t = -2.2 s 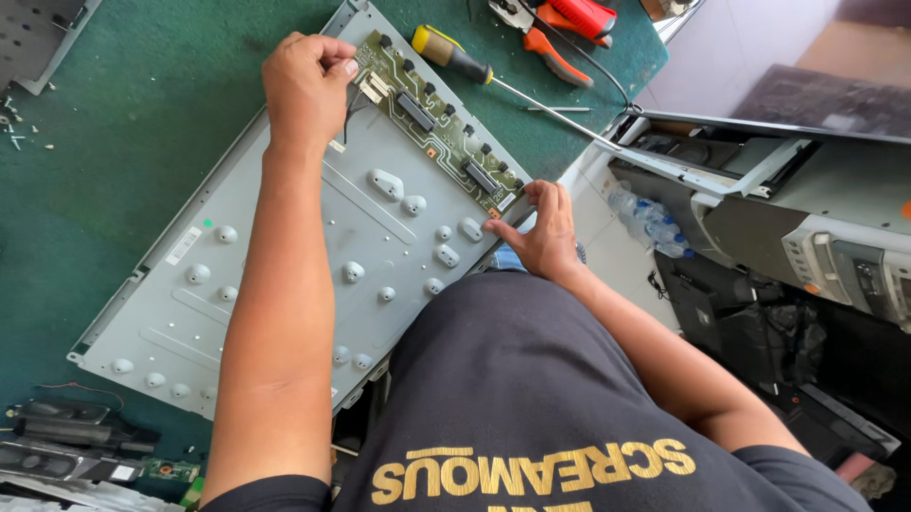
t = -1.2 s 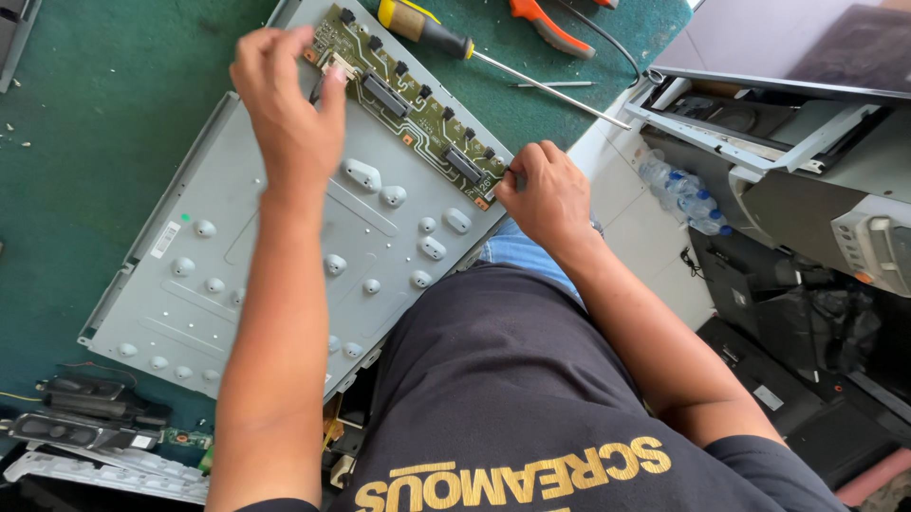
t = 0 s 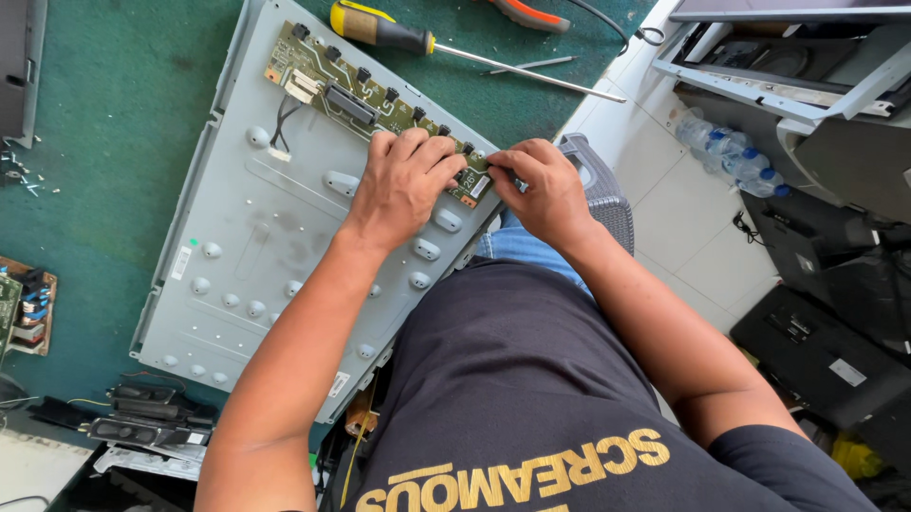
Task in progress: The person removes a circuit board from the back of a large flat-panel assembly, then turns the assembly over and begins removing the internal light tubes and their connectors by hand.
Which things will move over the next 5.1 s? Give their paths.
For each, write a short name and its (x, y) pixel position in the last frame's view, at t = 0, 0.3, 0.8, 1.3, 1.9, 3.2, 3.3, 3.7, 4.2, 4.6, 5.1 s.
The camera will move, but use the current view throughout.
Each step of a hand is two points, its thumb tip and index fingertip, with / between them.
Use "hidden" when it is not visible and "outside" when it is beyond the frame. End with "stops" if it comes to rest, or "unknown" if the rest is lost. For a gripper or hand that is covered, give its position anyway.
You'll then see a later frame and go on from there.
long narrow green circuit board: (379, 114) (383, 119) (383, 116) (382, 114) (391, 111) (367, 126) (365, 123) (348, 119) (346, 119) (353, 114) (342, 116)
large grey metal backlight panel with light tubes: (302, 228) (302, 228) (302, 228) (302, 228) (302, 228) (302, 228) (302, 228) (310, 262) (300, 262) (295, 259) (283, 262)
left hand: (465, 182)/(462, 166) (467, 186)/(459, 171) (460, 211)/(460, 175) (462, 210)/(458, 169) (475, 202)/(468, 160) (283, 79)/(284, 74) (280, 78)/(281, 78) (257, 79)/(269, 75) (256, 83)/(263, 75) (270, 75)/(281, 77) (254, 70)/(270, 80)
right hand: (496, 174)/(494, 167) (486, 208)/(507, 182) (463, 218)/(509, 178) (467, 216)/(506, 178) (471, 207)/(506, 175) (343, 155)/(356, 75) (351, 145)/(360, 78) (345, 140)/(356, 75) (343, 140)/(355, 80) (341, 146)/(353, 73) (340, 135)/(352, 78)

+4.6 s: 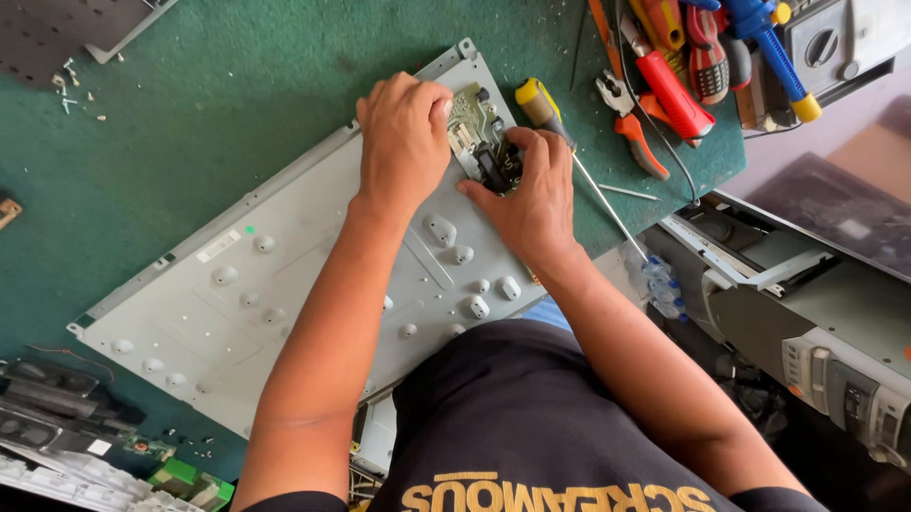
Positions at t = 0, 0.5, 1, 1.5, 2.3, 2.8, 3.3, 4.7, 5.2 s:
long narrow green circuit board: (498, 176) (490, 175) (485, 178) (497, 192) (514, 192) (516, 200) (500, 208) (497, 388) (487, 373)
large grey metal backlight panel with light tubes: (330, 270) (330, 272) (328, 273) (333, 268) (351, 255) stops
left hand: (438, 111)/(447, 117) (437, 105)/(444, 119) (428, 113)/(432, 131) (435, 115)/(439, 127) (441, 118)/(443, 122) (443, 123)/(443, 120) (445, 133)/(439, 133) (339, 476)/(318, 475) (332, 467)/(319, 446)
right hand: (465, 196)/(516, 145) (466, 185)/(510, 146) (458, 190)/(506, 151) (512, 205)/(561, 161) (535, 305)/(585, 275) (537, 295)/(586, 276) (522, 309)/(570, 289) (634, 345)/(647, 328) (628, 326)/(631, 310)

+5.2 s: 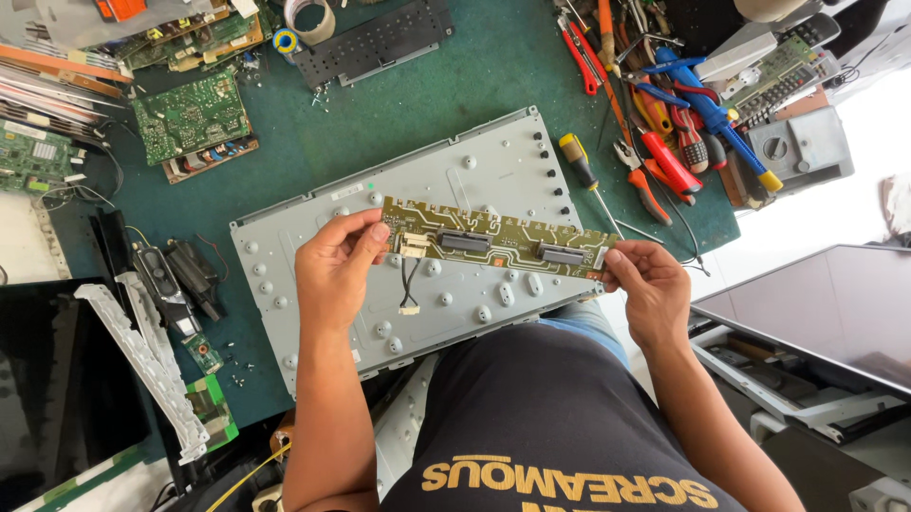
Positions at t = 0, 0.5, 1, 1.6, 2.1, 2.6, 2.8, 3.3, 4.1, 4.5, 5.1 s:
long narrow green circuit board: (498, 239) (499, 235) (509, 239) (535, 260) (532, 267) (531, 270) (524, 273) (468, 195) (399, 78) stops
long screwdriver with yellow and black handle: (595, 191) (595, 191) (595, 191) (595, 191) (595, 191) (595, 191) (595, 191) (595, 191) (595, 191) (590, 190) (616, 183)
left hand: (384, 237)/(381, 225) (387, 237)/(384, 216) (392, 271)/(389, 228) (407, 309)/(409, 264) (403, 290)/(414, 275) (392, 296)/(396, 313) (389, 288)/(393, 295) (367, 197)/(361, 185) (315, 87)/(299, 80) (256, 234)/(255, 227) (271, 332)/(251, 329)
right hand: (613, 260)/(617, 254) (612, 254)/(614, 248) (630, 256)/(635, 240) (658, 274)/(662, 260) (664, 279)/(676, 277) (653, 294)/(672, 295) (653, 293)/(668, 292) (627, 279)/(637, 264) (624, 271)/(627, 265) (626, 239)/(627, 228) (625, 211)/(632, 212)

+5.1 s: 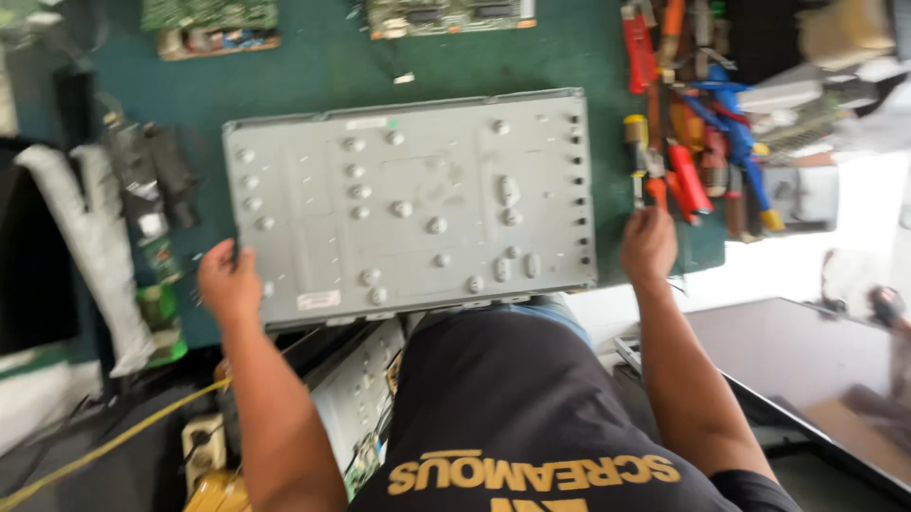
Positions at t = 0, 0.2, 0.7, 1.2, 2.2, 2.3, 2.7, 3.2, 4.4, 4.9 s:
large grey metal backlight panel with light tubes: (416, 205) (414, 204) (410, 207) (410, 202) (420, 202) (418, 198) (415, 200) (416, 180) (423, 36) outside
long screwdriver with yellow and black handle: (639, 178) (654, 170) (798, 167) (737, 110) (759, 144) stops
short thin metal rod: hidden hidden hidden hidden (682, 250) (685, 229) (631, 253) (699, 209) hidden hidden
left hand: (250, 244)/(228, 236) (262, 248)/(237, 240) (272, 246)/(246, 242) (277, 243)/(247, 245) (159, 292)/(208, 309) (144, 287)/(193, 289) (243, 276)/(244, 287) (117, 265)/(182, 259) outside/(25, 93) unknown
right hand: (640, 207)/(646, 210) (651, 215)/(666, 198) (793, 145)/(776, 177) (744, 112)/(756, 110) (664, 270)/(654, 254) (668, 256)/(664, 261) (616, 271)/(612, 245) (680, 236)/(667, 208) outside unknown

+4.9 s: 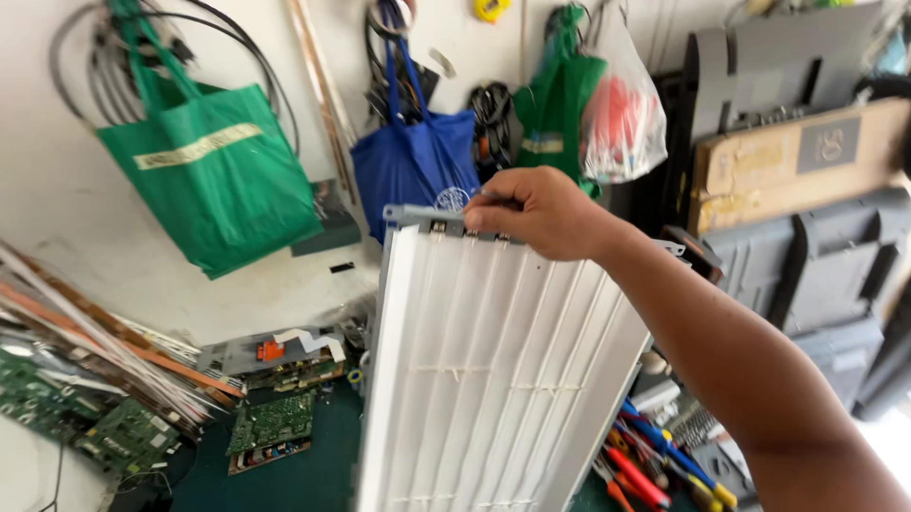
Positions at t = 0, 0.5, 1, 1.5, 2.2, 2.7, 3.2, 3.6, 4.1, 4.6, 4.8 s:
large grey metal backlight panel with light tubes: (498, 391) (472, 382) (426, 411) (442, 396) (457, 356) (450, 362) (460, 362) (467, 360) (491, 345) (509, 359) (513, 368)
short thin metal rod: hidden hidden hidden hidden (493, 407) (453, 405) (431, 421) (418, 432) (486, 426) (591, 428) (647, 429)
right hand: (470, 232)/(475, 229) (390, 319)/(376, 302) (380, 354)/(356, 345) (404, 348)/(395, 311) (461, 416)/(461, 413) (416, 410)/(412, 404) (392, 412)/(392, 407) (389, 417)/(398, 415) (446, 428)/(448, 415) outside/(530, 398) (617, 478)/(590, 394)

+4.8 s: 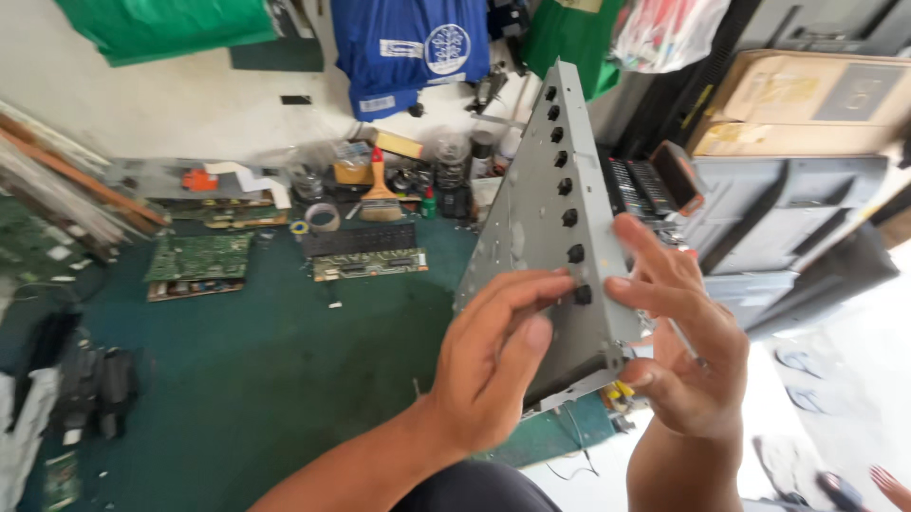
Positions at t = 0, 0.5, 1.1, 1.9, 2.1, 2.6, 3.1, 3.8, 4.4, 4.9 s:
large grey metal backlight panel with light tubes: (538, 245) (533, 236) (506, 221) (481, 278) (481, 281) (471, 290) (439, 288) (449, 295) (423, 301) (366, 308)
short thin metal rod: (680, 338) (690, 347) (649, 360) (493, 355) (493, 357) (474, 354) (455, 343) (433, 329) (499, 384) (524, 405)
left hand: (536, 328)/(565, 294) (600, 322)/(596, 305) (548, 318)/(543, 307) (335, 319)/(342, 312) (335, 324)/(337, 314) (322, 332)/(326, 316) (362, 381)/(315, 345) (384, 377)/(326, 323) (341, 379)/(268, 342) (182, 407)/(168, 364)
right hand: (631, 381)/(616, 291) (663, 387)/(645, 310) (602, 400)/(591, 311) (434, 429)/(431, 267) (439, 431)/(429, 272) (414, 431)/(413, 270) (442, 292)/(433, 281) (377, 335)/(374, 320) (420, 319)/(423, 294) (505, 408)/(507, 423)

